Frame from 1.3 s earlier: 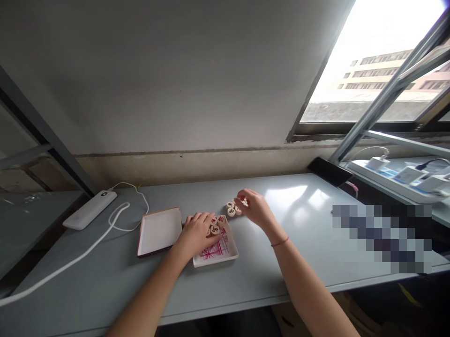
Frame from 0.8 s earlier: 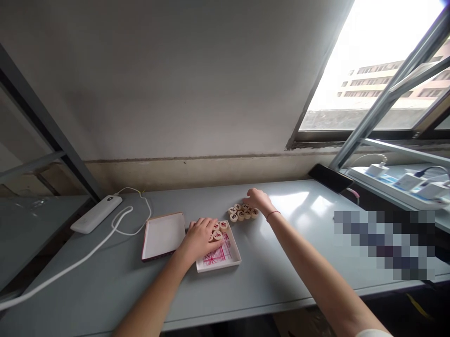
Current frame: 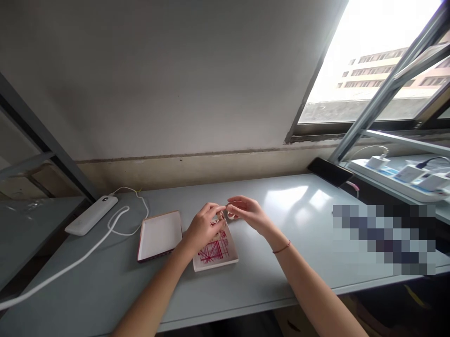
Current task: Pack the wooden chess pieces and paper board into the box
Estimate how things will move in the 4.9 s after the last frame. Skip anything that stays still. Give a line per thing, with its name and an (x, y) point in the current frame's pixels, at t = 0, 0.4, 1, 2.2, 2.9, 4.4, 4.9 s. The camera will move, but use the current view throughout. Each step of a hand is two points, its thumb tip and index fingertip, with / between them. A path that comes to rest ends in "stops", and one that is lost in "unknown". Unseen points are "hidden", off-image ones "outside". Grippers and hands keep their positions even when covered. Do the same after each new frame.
round wooden chess pieces: (226, 213) (222, 233) (222, 231) stops
round wooden chess pieces: hidden hidden (230, 208) (228, 207) (226, 206) (197, 244) (201, 249)
left hand: (224, 221)/(228, 212) (228, 241)/(227, 241) (208, 234)/(206, 218) (212, 239)/(208, 221) (210, 237)/(206, 221) (196, 254)/(198, 253) (195, 223)/(198, 221)
right hand: (229, 207)/(227, 203) (233, 205)/(233, 202) (226, 235)/(226, 229) (227, 209)/(223, 203) (230, 210)/(225, 209) (213, 228)/(210, 222) (204, 254)/(199, 250)

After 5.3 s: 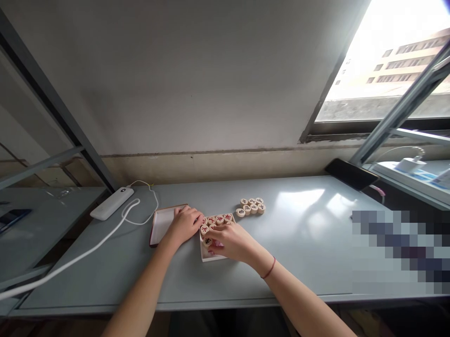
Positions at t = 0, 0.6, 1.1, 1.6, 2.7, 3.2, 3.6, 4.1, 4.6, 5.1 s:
white chess box tray: (218, 238) (218, 238) (218, 238) (218, 238) (220, 223) (218, 221) stops
round wooden chess pieces: (244, 202) (241, 203) (239, 202) (238, 201) (219, 209) (214, 218) (215, 220) (215, 222) hidden hidden
left hand: (201, 216)/(202, 222) (201, 215)/(203, 219) (221, 243)/(222, 235) (228, 248)/(225, 234) (217, 214)/(218, 207) (213, 224)/(214, 224) (215, 225)/(211, 222) (208, 225)/(204, 223) (211, 223)/(206, 221) (213, 219)/(212, 213)
right hand: (214, 246)/(208, 242) (234, 201)/(234, 200) (240, 203)/(239, 200) (241, 203)/(237, 198) (224, 203)/(223, 203) (220, 213)/(219, 210) (221, 219)/(215, 214) (221, 224)/(221, 222) (220, 214)/(221, 212) (248, 203)/(247, 199)

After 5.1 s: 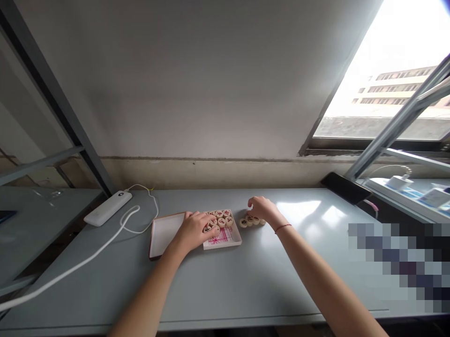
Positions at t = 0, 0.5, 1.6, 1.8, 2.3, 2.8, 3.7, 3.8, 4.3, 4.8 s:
round wooden chess pieces: (251, 211) (224, 218) (229, 230) (229, 230) (225, 228) (227, 230) hidden hidden hidden hidden
round wooden chess pieces: hidden (262, 211) (262, 211) (262, 211) (262, 211) (259, 212) (237, 213) (234, 216) (233, 233) (234, 230)
left hand: (217, 228)/(216, 221) (225, 228)/(227, 211) (221, 244)/(221, 243) (220, 243)/(222, 248) (220, 245)/(221, 249) (227, 254)/(223, 253) (237, 220)/(238, 208) (235, 219)/(238, 210) (236, 238)/(236, 240) (232, 236)/(229, 222)
right hand: (250, 212)/(249, 208) (224, 216)/(224, 214) (231, 232)/(226, 228) (231, 234)/(230, 231) (230, 229)/(229, 228) (257, 209)/(259, 208) (238, 213)/(236, 206) (237, 215)/(235, 209) (241, 208)/(241, 207) (238, 228)/(235, 225)

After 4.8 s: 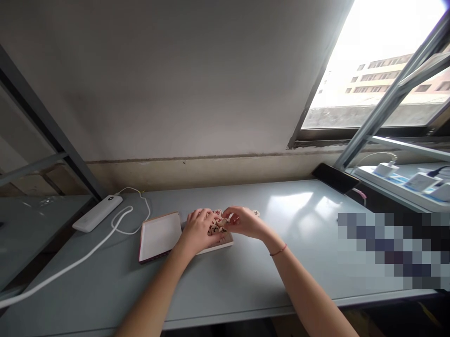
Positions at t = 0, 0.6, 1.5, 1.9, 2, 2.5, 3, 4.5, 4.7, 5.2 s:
round wooden chess pieces: hidden hidden (214, 221) (203, 223) (204, 231) (200, 242) (197, 241) hidden hidden hidden
round wooden chess pieces: hidden hidden hidden hidden hidden hidden (239, 215) (222, 215) (208, 223) (204, 235)
left hand: (222, 233)/(219, 220) (219, 234)/(216, 214) (221, 223)/(221, 212) (207, 224)/(211, 222) (202, 233)/(206, 232) (203, 247)/(205, 246) (201, 254)/(207, 223) (208, 245)/(208, 211) (212, 232)/(214, 216) (205, 238)/(207, 237)
right hand: (226, 226)/(224, 223) (227, 230)/(222, 224) (219, 217)/(220, 215) (220, 215)/(221, 214) (219, 214)/(222, 214) (216, 219)/(218, 217) (209, 243)/(203, 238) (221, 217)/(219, 212) (209, 225)/(209, 222) (216, 216)/(218, 214)

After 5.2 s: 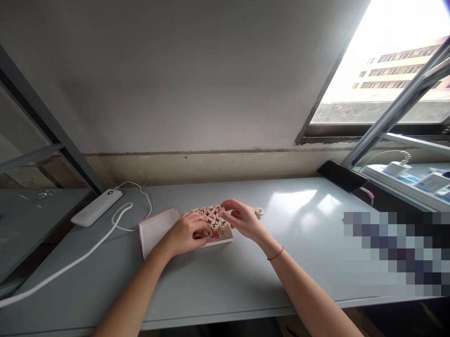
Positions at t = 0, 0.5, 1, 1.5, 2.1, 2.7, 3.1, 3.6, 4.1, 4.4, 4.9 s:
round wooden chess pieces: (250, 213) (250, 213) (250, 213) (250, 212) (249, 210) (224, 221) (217, 235) (217, 233) hidden hidden hidden
round wooden chess pieces: (259, 213) (259, 213) (259, 213) (259, 213) (259, 213) (259, 213) (259, 213) (259, 213) (259, 213) (257, 212) (224, 220)
left hand: (208, 236)/(210, 235) (205, 248)/(209, 235) (206, 249)/(213, 221) (212, 248)/(217, 231) (214, 247)/(218, 234) (219, 227)/(222, 220) (217, 241)/(218, 239) (218, 245)/(218, 223) (221, 244)/(226, 233) (223, 242)/(223, 233) (223, 227)/(224, 219)
right hand: (220, 214)/(221, 211) (213, 234)/(215, 228) (213, 241)/(213, 242) (231, 213)/(226, 211) (251, 214)/(242, 209) (223, 214)/(224, 213) (225, 217)/(224, 214) (222, 236)/(220, 233) (253, 211)/(253, 203) (256, 213)/(250, 210) (225, 221)/(224, 217)

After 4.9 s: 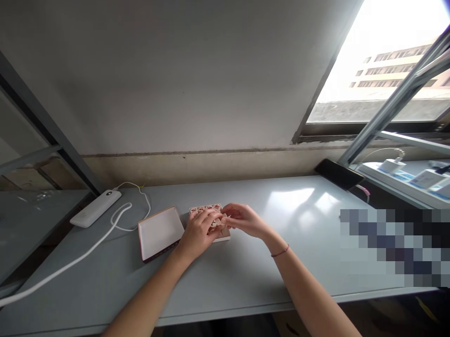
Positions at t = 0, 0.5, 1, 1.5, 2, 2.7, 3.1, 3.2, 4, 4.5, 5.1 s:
printed chess box lid: (161, 233) (161, 233) (161, 233) (161, 233) (160, 234) (205, 201) (207, 213) (207, 216) (207, 217) (207, 222) (210, 214)
round wooden chess pieces: (221, 218) (221, 230) (221, 232) (222, 229) (223, 229) (223, 229) (223, 229) hidden hidden hidden hidden
left hand: (221, 225)/(222, 217) (226, 238)/(223, 235) (222, 236)/(224, 237) (220, 241)/(215, 226) (189, 210)/(183, 219) (182, 197)/(184, 204) (187, 209)/(190, 209) (188, 211)/(191, 214) (190, 213)/(195, 208) (192, 223)/(197, 214) (185, 208)/(187, 208)
right hand: (223, 219)/(222, 215) (229, 214)/(229, 212) (228, 221)/(227, 218) (228, 233)/(222, 229) (225, 220)/(224, 221) (219, 211)/(218, 199) (222, 209)/(218, 207) (222, 211)/(217, 210) (221, 214)/(220, 207) (223, 235)/(219, 217) (232, 207)/(231, 208)

